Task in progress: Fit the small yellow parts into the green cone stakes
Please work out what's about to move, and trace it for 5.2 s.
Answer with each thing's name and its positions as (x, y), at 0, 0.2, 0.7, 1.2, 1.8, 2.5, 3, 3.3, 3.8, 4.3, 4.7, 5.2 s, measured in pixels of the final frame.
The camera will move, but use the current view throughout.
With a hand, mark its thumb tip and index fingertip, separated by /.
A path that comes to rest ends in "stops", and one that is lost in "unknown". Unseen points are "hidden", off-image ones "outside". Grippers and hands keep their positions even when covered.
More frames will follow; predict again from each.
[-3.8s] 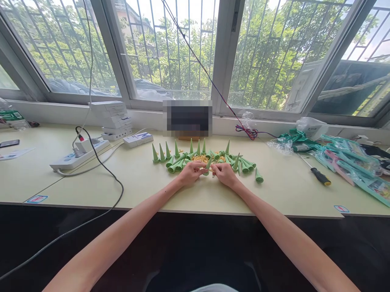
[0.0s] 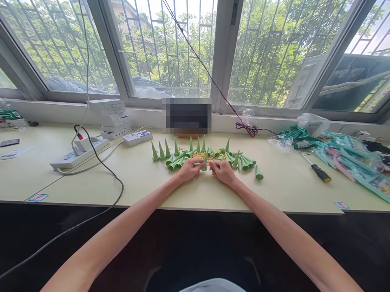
green cone stake: (205, 163) (204, 164) (204, 166) (205, 166) (205, 167) (202, 168) (202, 176) stops
small yellow part: (208, 164) (208, 164) (206, 167) hidden hidden hidden (207, 178) stops
right hand: (208, 161)/(212, 172) (208, 164)/(208, 167) (207, 168)/(209, 172) (209, 169)/(212, 175) (209, 168)/(212, 174) (222, 158)/(220, 156) (221, 160)/(218, 160) (220, 160)/(218, 160) (211, 161)/(210, 163) (208, 159)/(204, 159) stops

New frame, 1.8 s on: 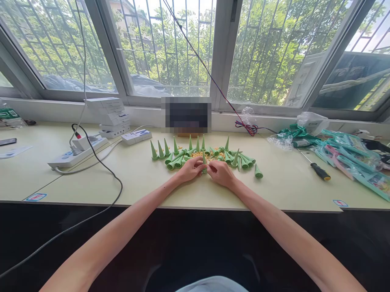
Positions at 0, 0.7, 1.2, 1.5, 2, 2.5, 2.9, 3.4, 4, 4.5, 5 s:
green cone stake: (204, 165) (201, 166) (201, 175) stops
left hand: (208, 165)/(205, 166) (206, 163)/(203, 163) (206, 169)/(206, 164) (205, 163)/(205, 160) (201, 157)/(200, 162) (201, 157)/(200, 163) (201, 158)/(200, 164) (201, 158)/(200, 164) (205, 161)/(205, 165) (205, 161)/(201, 167) (203, 158)/(200, 165)
right hand: (208, 167)/(212, 173) (221, 157)/(220, 155) (220, 159)/(218, 158) (220, 159)/(217, 159) (211, 160)/(209, 162) (208, 158)/(203, 158) (207, 159)/(205, 160) (206, 158)/(206, 160) (209, 162)/(208, 163) (209, 163)/(206, 165) (212, 159)/(211, 165)

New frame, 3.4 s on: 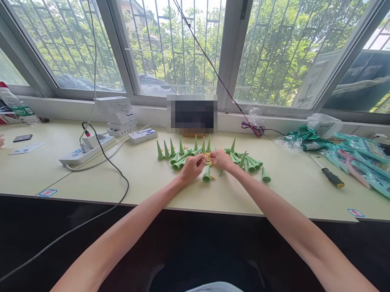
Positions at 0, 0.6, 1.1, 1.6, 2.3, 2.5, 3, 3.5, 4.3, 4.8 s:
green cone stake: (207, 175) (207, 175) (207, 175) (207, 175) (207, 177) (207, 177) (208, 171) (208, 166) (206, 162) (205, 160)
small yellow part: (209, 157) (212, 163) (212, 164) (216, 162) (217, 161) (218, 162) (217, 161) (218, 160) (217, 160) (214, 160)
left hand: (207, 159)/(206, 165) (212, 162)/(211, 166) (211, 162)/(207, 168) (209, 159)/(206, 166) (215, 168)/(208, 175) (215, 170)/(209, 175) (211, 165)/(212, 166) (210, 165)/(210, 151) (213, 165)/(211, 166) (213, 162)/(209, 162)
right hand: (211, 158)/(211, 160) (215, 163)/(214, 164) (215, 164)/(212, 166) (218, 160)/(217, 167) (220, 158)/(220, 166) (220, 158)/(220, 166) (219, 158)/(219, 165) (221, 159)/(220, 160) (220, 160)/(218, 161) (219, 161)/(215, 160)

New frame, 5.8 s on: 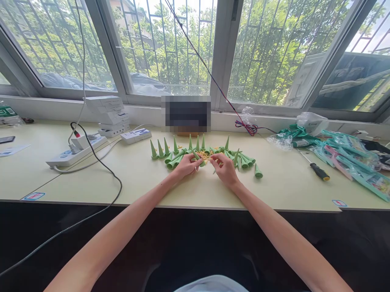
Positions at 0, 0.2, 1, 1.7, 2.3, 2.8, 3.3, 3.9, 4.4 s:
right hand: (212, 160)/(210, 159) (212, 159)/(210, 159) (209, 162)/(208, 162) (209, 162)/(208, 163) (208, 163)/(206, 164) (207, 164)/(207, 164) (207, 164)/(207, 165) (208, 163)/(208, 168) (208, 162)/(209, 167)

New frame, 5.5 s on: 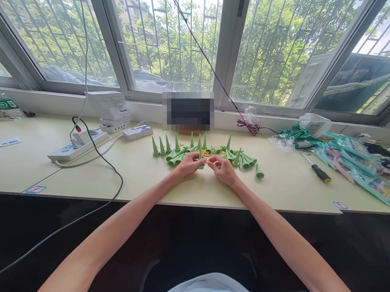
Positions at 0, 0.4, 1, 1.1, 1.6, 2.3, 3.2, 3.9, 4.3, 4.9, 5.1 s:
right hand: (208, 162)/(208, 164) (209, 162)/(209, 166) (208, 162)/(208, 165) (208, 163)/(208, 164) (209, 163)/(209, 168) (208, 163)/(208, 165) (210, 162)/(212, 171) (209, 164)/(208, 167) (209, 163)/(211, 172) (208, 163)/(209, 165) (208, 163)/(210, 166)

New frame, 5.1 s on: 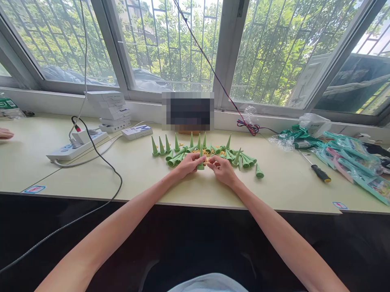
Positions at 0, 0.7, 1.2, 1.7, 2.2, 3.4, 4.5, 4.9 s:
green cone stake: (200, 162) (200, 163) (200, 163) (201, 163) (201, 163) (200, 162) (195, 157) (142, 129)
left hand: (209, 157)/(205, 164) (209, 160)/(205, 165) (209, 159)/(205, 164) (209, 161)/(206, 166) (209, 161)/(207, 166) (207, 156)/(204, 164) (204, 156)/(200, 160) (151, 127)/(152, 131)

